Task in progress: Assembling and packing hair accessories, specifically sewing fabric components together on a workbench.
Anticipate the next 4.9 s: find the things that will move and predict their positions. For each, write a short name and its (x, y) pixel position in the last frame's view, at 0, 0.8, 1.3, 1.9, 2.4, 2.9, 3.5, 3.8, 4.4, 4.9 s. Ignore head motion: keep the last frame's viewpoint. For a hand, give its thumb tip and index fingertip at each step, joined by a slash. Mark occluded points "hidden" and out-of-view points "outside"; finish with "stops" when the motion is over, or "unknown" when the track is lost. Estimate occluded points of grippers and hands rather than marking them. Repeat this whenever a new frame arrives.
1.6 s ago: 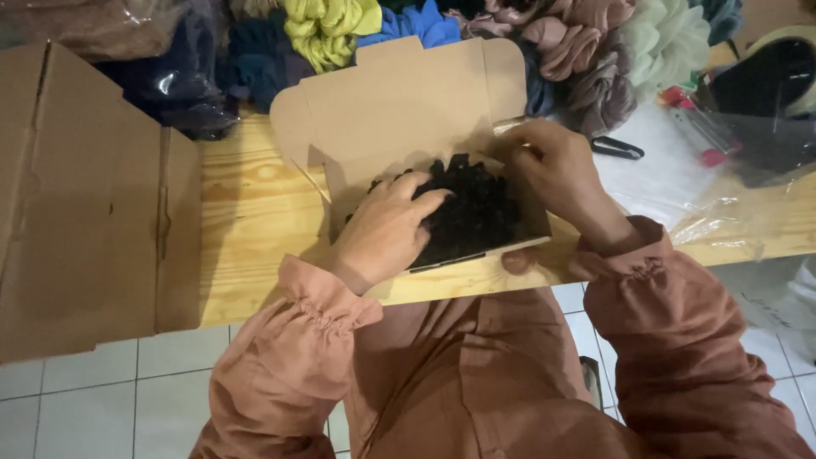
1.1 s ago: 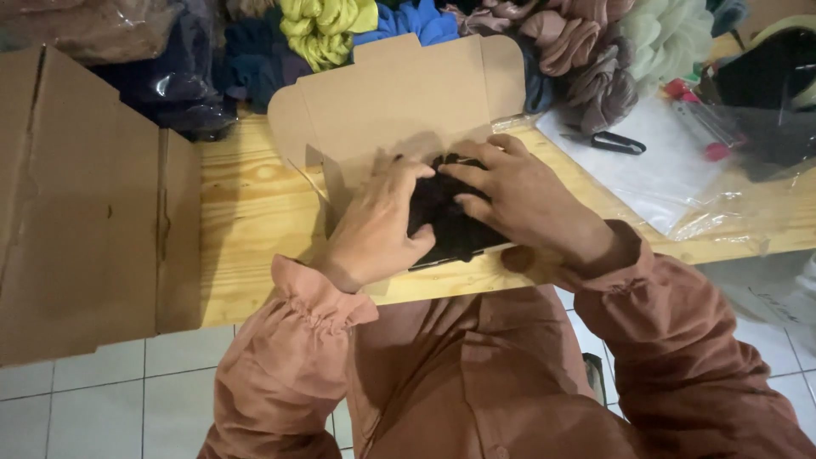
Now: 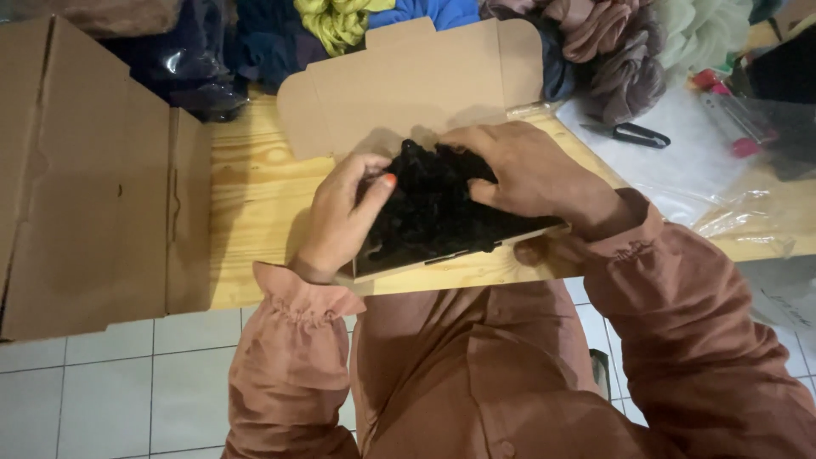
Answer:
small cardboard mailer box: (436, 179) (436, 178) (435, 176) (432, 170) (434, 171) (438, 172) (440, 191) (431, 191) (456, 167) (439, 182)
black ruffled scrunchie: (436, 208) (436, 208) (439, 210) (464, 200) (463, 201) (462, 201) (466, 225) (411, 193) stops
left hand: (393, 178)/(392, 163) (430, 213)/(401, 179) (422, 226)/(429, 156) (417, 222)/(439, 169) (425, 222)/(426, 172) (428, 223)/(410, 189) (424, 219)/(388, 221) (378, 234)/(353, 256) (371, 224)/(365, 215) (370, 230)/(352, 235)
right hand: (471, 186)/(447, 139) (472, 249)/(444, 173) (473, 232)/(454, 178) (532, 68)/(554, 18) (544, 65)/(552, 59) (553, 110)/(576, 23) (560, 182)/(554, 162) (552, 181)/(560, 162) (353, 148)/(271, 124) (373, 128)/(340, 130)

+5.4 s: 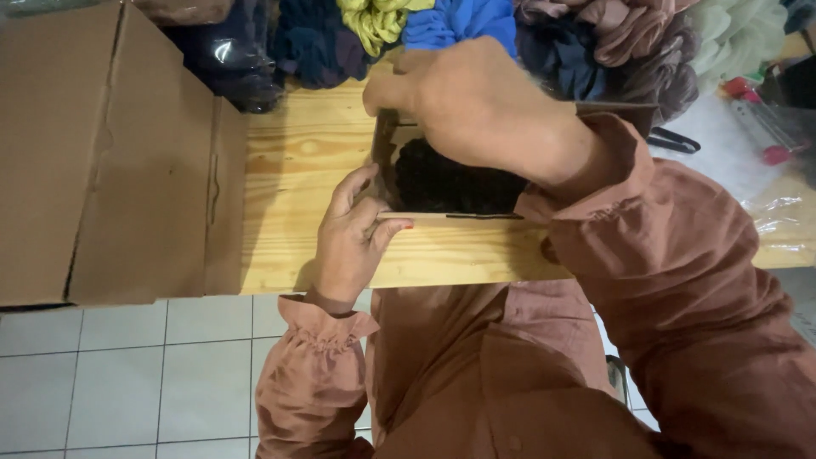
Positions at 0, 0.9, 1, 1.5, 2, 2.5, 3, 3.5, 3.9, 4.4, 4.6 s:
small cardboard mailer box: (482, 172) (488, 172) (487, 172) (493, 164) (491, 162) (492, 160) (496, 157) (494, 162) (497, 161) (486, 163) (425, 189)
left hand: (407, 222)/(390, 222) (420, 213)/(401, 166) (421, 215)/(401, 168) (425, 203)/(392, 157) (425, 205)/(385, 157) (429, 207)/(388, 157) (431, 203)/(391, 154) (428, 207)/(405, 159) (424, 198)/(420, 177) (427, 205)/(418, 182) (381, 268)/(363, 239)
right hand: (426, 109)/(384, 109) (444, 212)/(443, 159) (517, 193)/(519, 141) (550, 196)/(556, 142) (516, 203)/(522, 158) (517, 194)/(510, 174) (521, 183)/(511, 173) (534, 200)/(505, 179) (501, 219)/(489, 182) (550, 200)/(573, 144) (495, 196)/(487, 142)

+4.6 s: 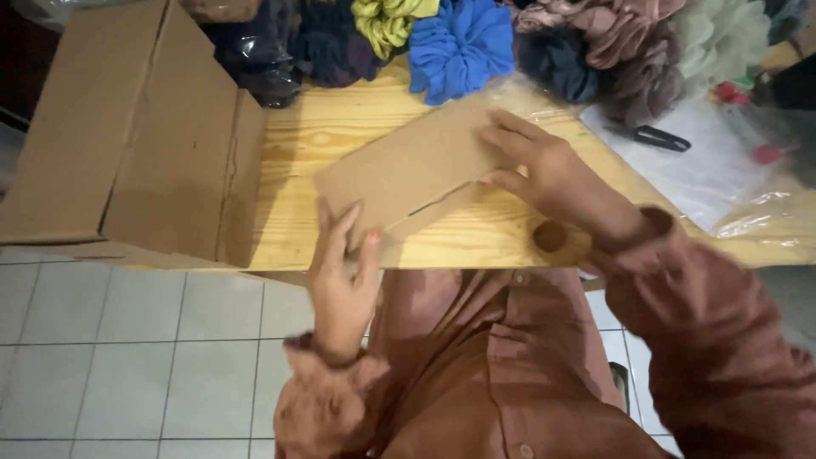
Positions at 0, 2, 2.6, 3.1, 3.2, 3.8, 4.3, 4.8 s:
small cardboard mailer box: (418, 170) (298, 172) stops
black thread snips: (660, 138) (695, 127) (663, 118) (696, 99) (684, 95) outside outside hidden
left hand: (374, 239)/(359, 209) (666, 400)/(628, 402) (619, 329)/(593, 324) (667, 202)/(649, 201) (633, 173)/(622, 173) (509, 84)/(492, 111) (510, 80)/(489, 107) (478, 58)/(463, 39)
right hand: (484, 180)/(477, 130) (631, 144)/(638, 143) (658, 136)/(668, 129) (711, 102)/(689, 75) (710, 87)/(686, 62) outside outside outside

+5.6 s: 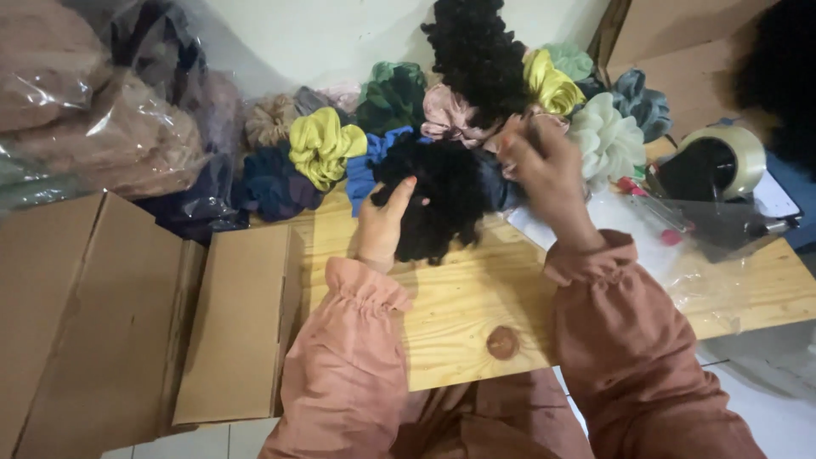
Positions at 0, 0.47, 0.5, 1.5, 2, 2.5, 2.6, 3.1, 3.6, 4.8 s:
black thread snips: hidden (476, 185) (477, 186) (480, 189) hidden hidden hidden (453, 194) (458, 191) (458, 198)
black ruffled scrunchie: (431, 198) (452, 197) (453, 198) (447, 193) (430, 192) (432, 193) stops
left hand: (413, 176)/(414, 186) (457, 216)/(449, 203) (455, 217)/(448, 208) (445, 202)/(442, 186) (428, 190)/(407, 177) (425, 190)/(420, 166) (431, 195)/(414, 150) (440, 212)/(440, 160) (441, 213)/(442, 165) (418, 206)/(407, 180)
right hand: (496, 140)/(493, 134) (454, 199)/(460, 191) (453, 197)/(460, 192) (463, 202)/(463, 204) (469, 192)/(446, 193) (464, 188)/(439, 191) (461, 193)/(438, 196) (463, 192)/(443, 191) (466, 190)/(450, 186) (467, 198)/(450, 191)

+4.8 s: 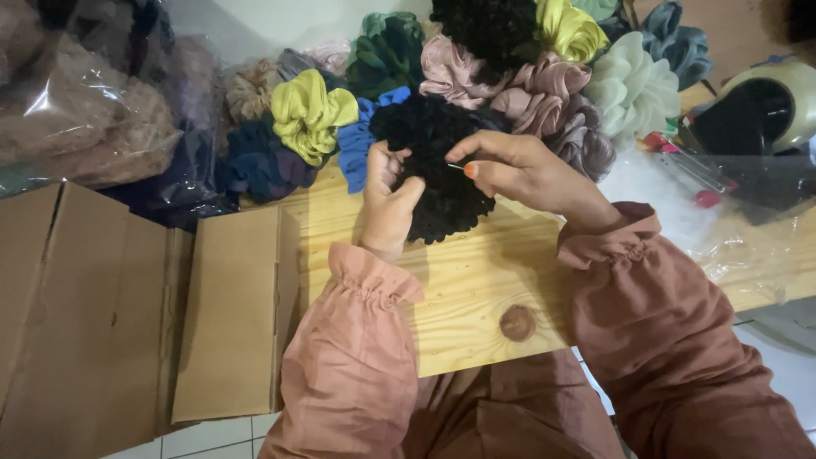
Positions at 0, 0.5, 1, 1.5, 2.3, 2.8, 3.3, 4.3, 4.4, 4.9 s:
black thread snips: (462, 168) (466, 161) (466, 172) (468, 159) (468, 155) (487, 143) (473, 160) (474, 166) (466, 168) (461, 161)
left hand: (417, 179)/(403, 150) (426, 186)/(414, 149) (424, 170)/(413, 142) (430, 181)/(418, 139) (411, 182)/(381, 139) (414, 187)/(428, 150) (445, 178)/(425, 162) (444, 176)/(443, 144) (447, 178)/(446, 142) (441, 174)/(434, 138)
right hand: (472, 167)/(451, 160) (479, 162)/(450, 148) (475, 173)/(444, 164) (473, 157)/(447, 153) (477, 151)/(455, 148) (493, 145)/(465, 117) (478, 156)/(457, 147) (478, 160)/(452, 156) (475, 165)/(450, 159) (469, 159)/(448, 154)

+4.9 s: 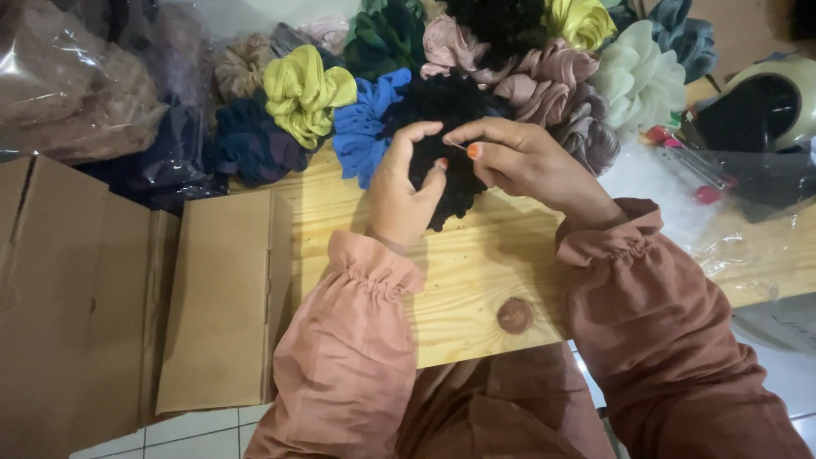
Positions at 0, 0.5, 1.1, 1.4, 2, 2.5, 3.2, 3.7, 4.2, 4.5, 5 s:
black thread snips: (465, 148) (471, 142) (468, 145) (466, 147) (460, 158) (476, 152) (469, 139) (480, 132) (482, 140) (470, 143) (492, 135)
left hand: (443, 161)/(437, 123) (423, 154)/(411, 127) (425, 149)/(404, 143) (418, 147)/(398, 135) (431, 153)/(404, 108) (415, 166)/(400, 131) (429, 173)/(434, 135) (419, 148)/(400, 151) (425, 167)/(408, 123) (432, 169)/(420, 128) (419, 168)/(427, 125)
right hand: (474, 145)/(451, 140) (480, 141)/(460, 137) (478, 145)/(448, 137) (476, 149)/(449, 142) (474, 157)/(445, 135) (485, 153)/(452, 142) (479, 135)/(456, 128) (487, 132)/(462, 121) (485, 134)/(460, 125) (477, 142)/(457, 137) (500, 134)/(471, 118)

